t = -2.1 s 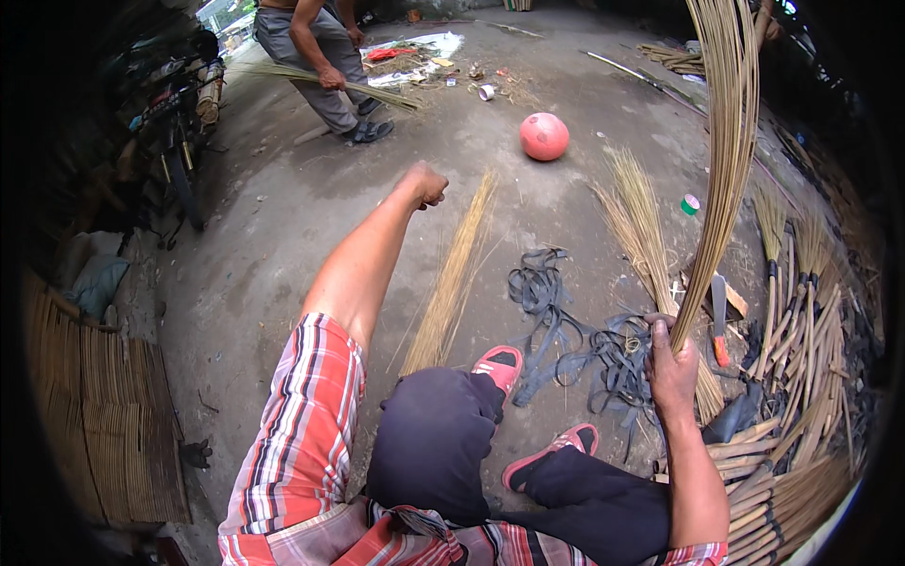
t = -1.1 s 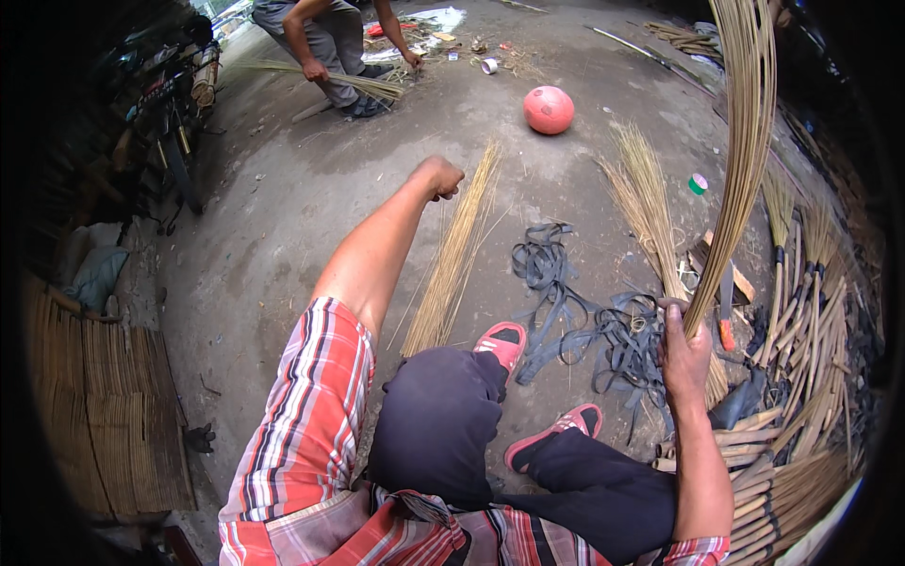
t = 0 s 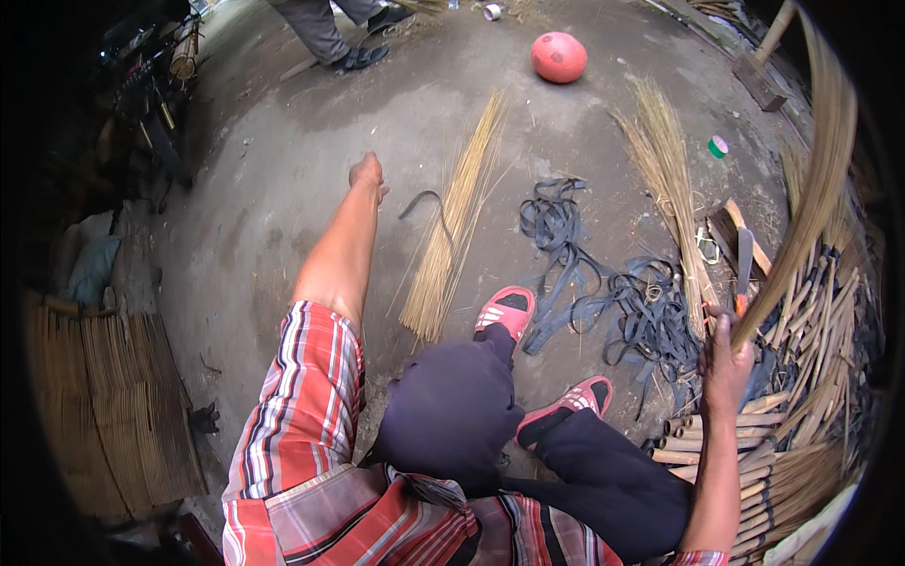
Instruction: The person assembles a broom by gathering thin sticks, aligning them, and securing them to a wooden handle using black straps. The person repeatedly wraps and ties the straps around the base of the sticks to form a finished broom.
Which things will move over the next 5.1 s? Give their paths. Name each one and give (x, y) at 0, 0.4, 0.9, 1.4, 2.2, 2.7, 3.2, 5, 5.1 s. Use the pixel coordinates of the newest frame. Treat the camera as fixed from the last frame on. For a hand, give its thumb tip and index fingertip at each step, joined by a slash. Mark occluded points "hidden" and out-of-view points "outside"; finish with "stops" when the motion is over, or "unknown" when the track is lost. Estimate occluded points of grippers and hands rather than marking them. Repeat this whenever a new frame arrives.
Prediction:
bundle of thin straw-colored sticks: (827, 177) (807, 258) (825, 216) (881, 273) (756, 242) (680, 196) (671, 174) (619, 130) (613, 126)
short black rubber strap: (433, 198) (433, 198) (433, 206) (579, 276) hidden hidden hidden hidden hidden
finished broom with dark handle: hidden hidden hidden hidden (768, 499) (763, 471) (771, 473) (744, 560) (744, 560)
left hand: (371, 148)/(367, 162) (436, 239)/(423, 248) (448, 236)/(447, 241) (585, 246)/(577, 232) (758, 279)/(722, 314) (684, 221)/(652, 255) (669, 214)/(642, 243) (632, 182)/(600, 218) (625, 179)/(595, 216)
right hand: (723, 317)/(711, 314) (744, 332)/(732, 332) (751, 328)/(741, 326) (788, 341)/(773, 334) (648, 372)/(654, 366) (700, 478)/(704, 484) (660, 507)/(661, 512) (674, 443)/(666, 448) (672, 442)/(665, 446)

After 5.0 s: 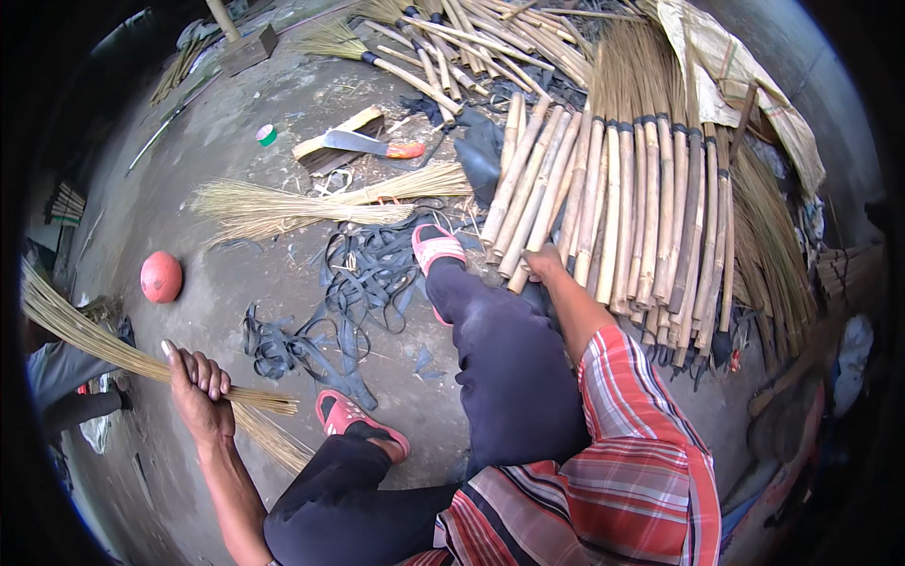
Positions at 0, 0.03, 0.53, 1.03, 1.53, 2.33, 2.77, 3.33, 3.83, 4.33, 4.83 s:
bundle of thin straw-colored sticks: (127, 359) (127, 362) (111, 399) (131, 505) (185, 477) (251, 332) (230, 313) (224, 394) (214, 313) (295, 121) (279, 186)
pale wooden broom handle: (546, 215) (544, 213) (553, 104) (260, 299) (311, 387) (294, 414) (248, 418) (286, 375) (212, 355) (206, 373) (234, 409)
left hand: (165, 344)/(190, 376) (165, 348)/(189, 380) (139, 375)/(169, 398) (128, 476)/(157, 481) (217, 445)/(244, 454) (289, 471)/(308, 470) (253, 450)/(257, 436) (247, 442)/(248, 431) (219, 434)/(227, 407) (278, 412)/(289, 399) (265, 429)/(268, 414)
right hand: (522, 243)/(530, 251) (520, 246)/(528, 251) (538, 197)/(541, 198) (360, 237)/(345, 219) (336, 400)/(323, 371) (318, 373)/(326, 367) (300, 353)/(308, 348) (316, 392)/(320, 380) (276, 339)/(285, 323) (323, 178)/(321, 200) (317, 282)/(331, 281)

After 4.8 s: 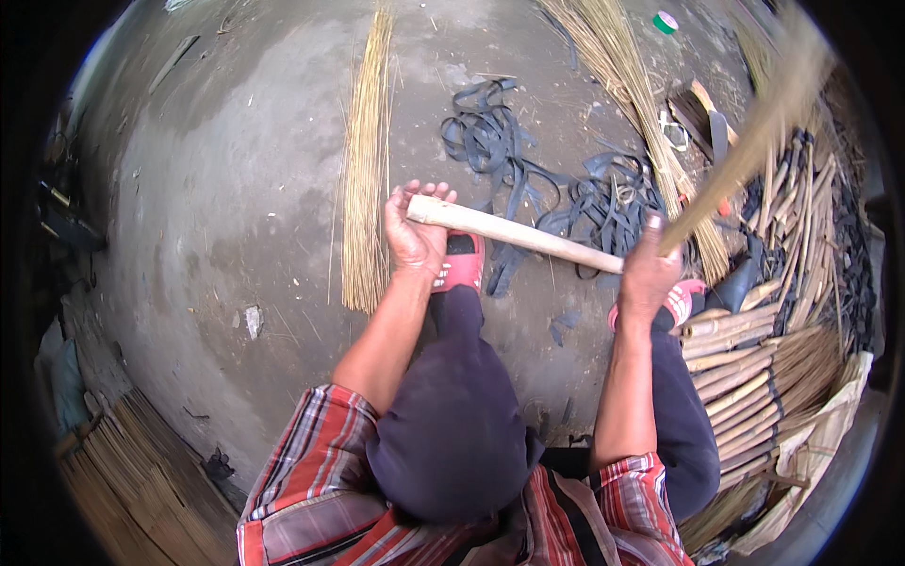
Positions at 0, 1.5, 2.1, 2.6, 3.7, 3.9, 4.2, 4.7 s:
bundle of thin straw-colored sticks: (742, 156) (300, 230) (426, 305) (427, 305) (421, 309) stops
pale wooden broom handle: (544, 243) (581, 227) (604, 225) (600, 230) stops
left hand: (396, 191)/(417, 183) (442, 292)/(429, 270) (502, 290)/(492, 279) (501, 300)/(493, 296) (500, 292)/(494, 280) stops
right hand: (652, 219)/(645, 223) (439, 214)/(439, 203) (536, 259)/(543, 251) (525, 257)/(513, 259) (526, 262)/(531, 262) (524, 263)/(527, 261) (529, 259)/(541, 252) (545, 275)/(518, 271)

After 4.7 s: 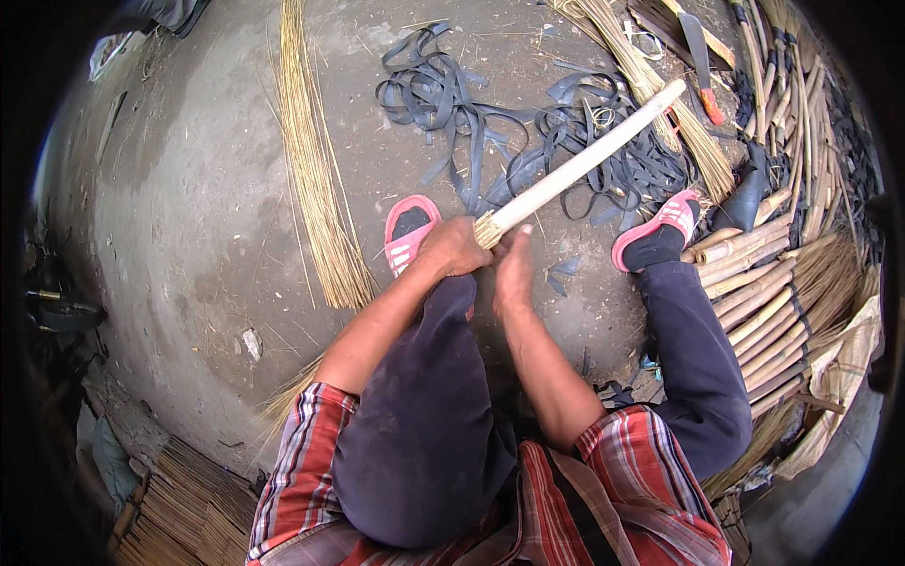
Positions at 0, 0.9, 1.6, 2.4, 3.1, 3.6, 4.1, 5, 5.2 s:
bundle of thin straw-colored sticks: (403, 294) (397, 296) (377, 305) (345, 301) (349, 304) (350, 294) (345, 295) (356, 297) (359, 293)
thin black rubber strap: hidden hidden hidden (467, 160) (507, 39) (605, 176) (609, 321) (531, 255) (531, 255)
left hand: (490, 257)/(479, 243) (493, 262)/(485, 254) (490, 255)/(482, 244) (459, 240)/(454, 231) (463, 238)/(459, 228) (461, 233)/(452, 221) (455, 227)/(451, 219) (457, 239)/(448, 228) (460, 238)/(449, 225)
right hand: (530, 226)/(501, 225) (524, 202)/(489, 216) (492, 225)/(491, 221) (479, 164)/(468, 155) (556, 60)/(545, 56) (654, 236)/(652, 206) (708, 217)/(674, 205) (593, 82)/(592, 75) (594, 82)/(605, 83)

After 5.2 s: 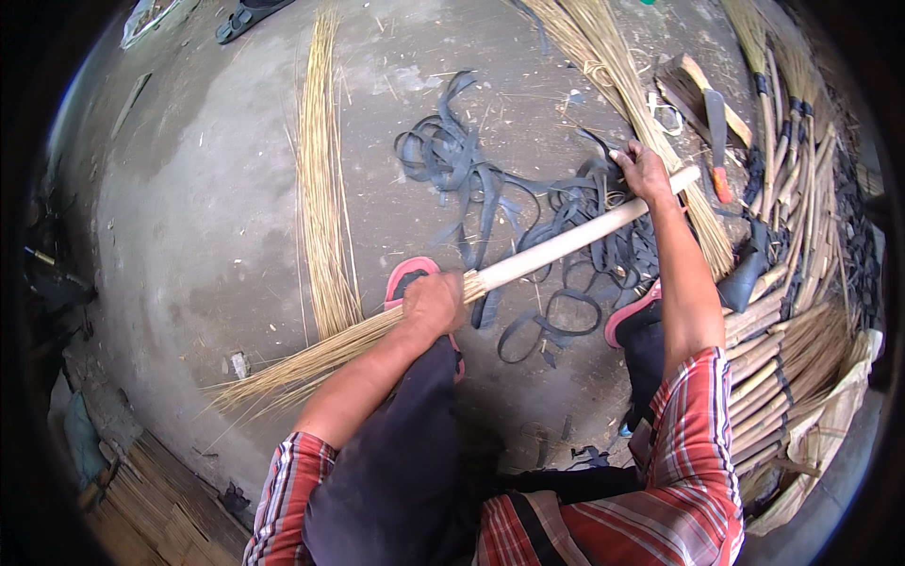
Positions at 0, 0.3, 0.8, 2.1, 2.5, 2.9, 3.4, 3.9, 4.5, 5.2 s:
bundle of thin straw-colored sticks: (353, 341) (344, 340) (339, 342) (344, 348) (348, 361) (403, 386) (351, 353) (350, 357) (339, 361) (338, 353)
pale wooden broom handle: (583, 235) (583, 231) (581, 233) (580, 235) (624, 253) (645, 297) (610, 253) (600, 254) (591, 246) (588, 248)
wide black rubber strap: (614, 156) (670, 177) (700, 295) (481, 306) (490, 317) (492, 346) (484, 288) (505, 312) (496, 316) (491, 311)
left hand: (459, 301)/(450, 287) (459, 295)/(450, 281) (456, 288)/(452, 280) (462, 289)/(457, 282) (475, 327)/(477, 303) (500, 395)/(505, 381) (479, 323)/(472, 301) (482, 314)/(479, 295) (491, 310)/(482, 289) (477, 308)/(465, 280)
right hand: (612, 156)/(622, 158) (710, 178)/(697, 179) (751, 316)/(720, 313) (484, 336)/(471, 346) (512, 346)/(512, 355) (502, 327)/(502, 309) (484, 275)/(508, 280) (522, 337)/(509, 344) (511, 343)/(495, 355) (512, 324)/(499, 335)

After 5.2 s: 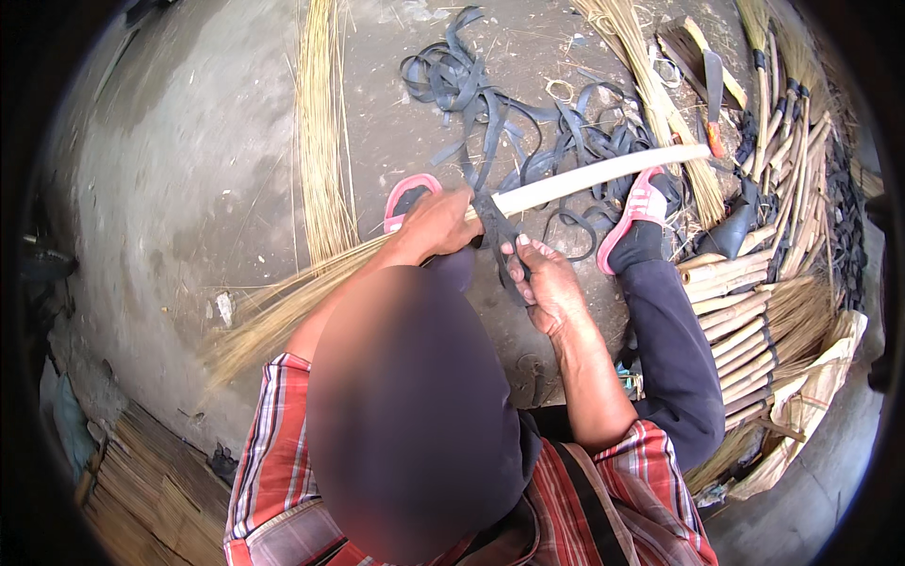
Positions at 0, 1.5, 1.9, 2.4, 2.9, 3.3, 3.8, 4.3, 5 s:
bundle of thin straw-colored sticks: (332, 279) (329, 276) (331, 267) (339, 263) (396, 306) (337, 287) (337, 281) (335, 266) (338, 249)
pale wooden broom handle: (591, 174) (591, 169) (591, 167) (598, 146) (661, 221) (608, 170) (608, 194) (601, 185) (589, 162)
wide black rubber strap: (495, 229) (496, 216) (494, 218) (495, 229) (502, 252) (496, 213) (501, 229) (504, 224) (498, 216)
left hand: (479, 229)/(466, 202) (477, 224)/(462, 205) (462, 209)/(457, 205) (466, 205)/(456, 197) (508, 301)/(496, 289) (498, 246)/(475, 218) (499, 253)/(479, 217) (494, 230)/(477, 203) (469, 206)/(460, 197)
right hand: (520, 239)/(506, 250) (514, 222)/(495, 227) (518, 238)/(497, 250) (527, 308)/(518, 329) (500, 229)/(503, 219) (522, 201)/(530, 204) (522, 205)/(509, 218) (520, 239)/(507, 249) (518, 254)/(505, 271)

